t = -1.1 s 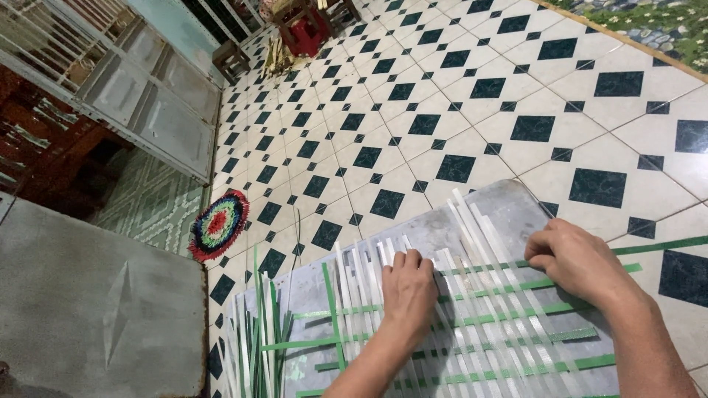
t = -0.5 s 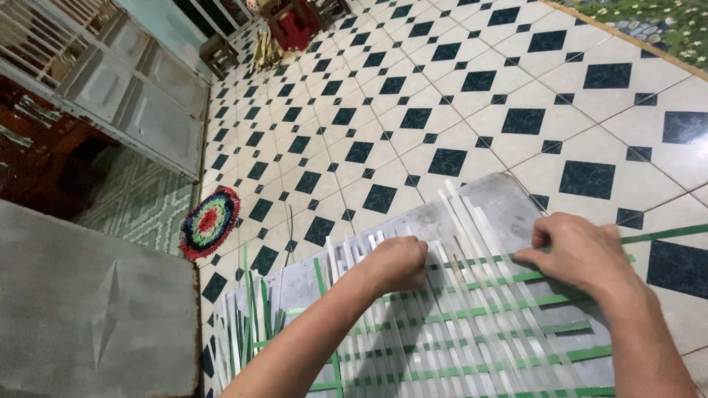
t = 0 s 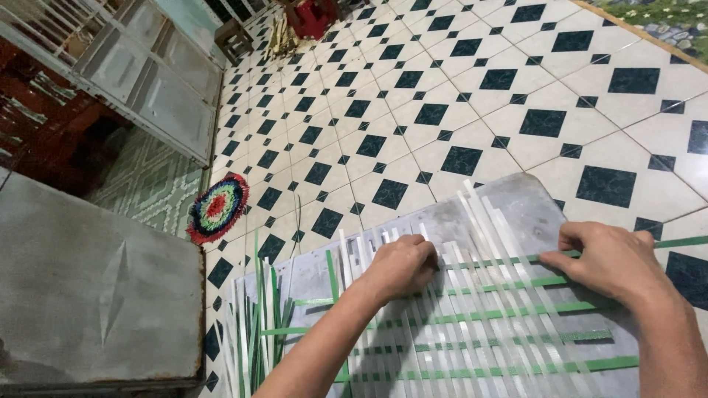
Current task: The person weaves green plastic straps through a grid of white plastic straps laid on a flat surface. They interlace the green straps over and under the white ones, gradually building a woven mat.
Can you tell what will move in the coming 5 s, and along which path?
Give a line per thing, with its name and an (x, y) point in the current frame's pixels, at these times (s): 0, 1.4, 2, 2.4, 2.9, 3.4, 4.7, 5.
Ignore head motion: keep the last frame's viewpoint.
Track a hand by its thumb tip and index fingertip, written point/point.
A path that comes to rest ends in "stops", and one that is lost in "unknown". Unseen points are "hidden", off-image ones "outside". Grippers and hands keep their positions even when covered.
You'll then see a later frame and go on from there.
white plastic strap: (410, 323) (405, 305) (410, 319) (407, 323) (407, 322) (408, 325) (409, 317) (407, 315)
left hand: (429, 265)/(430, 261) (413, 243)/(409, 243) (421, 270)/(427, 269) (422, 274)/(425, 277) (403, 274)/(411, 278) (414, 278)/(416, 283) (416, 251)/(416, 240) (418, 244)/(414, 237)
right hand: (541, 255)/(570, 264) (537, 255)/(568, 265) (540, 255)/(562, 263) (534, 256)/(548, 261) stops

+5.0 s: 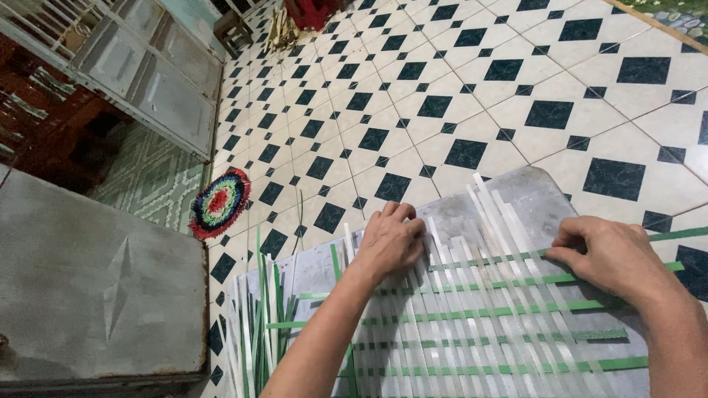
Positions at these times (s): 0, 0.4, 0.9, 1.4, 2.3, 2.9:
left hand: (424, 239)/(420, 232) (423, 240)/(410, 236) (426, 244)/(422, 241) (429, 264)/(423, 263) (406, 262)/(414, 267) (407, 246)/(408, 236)

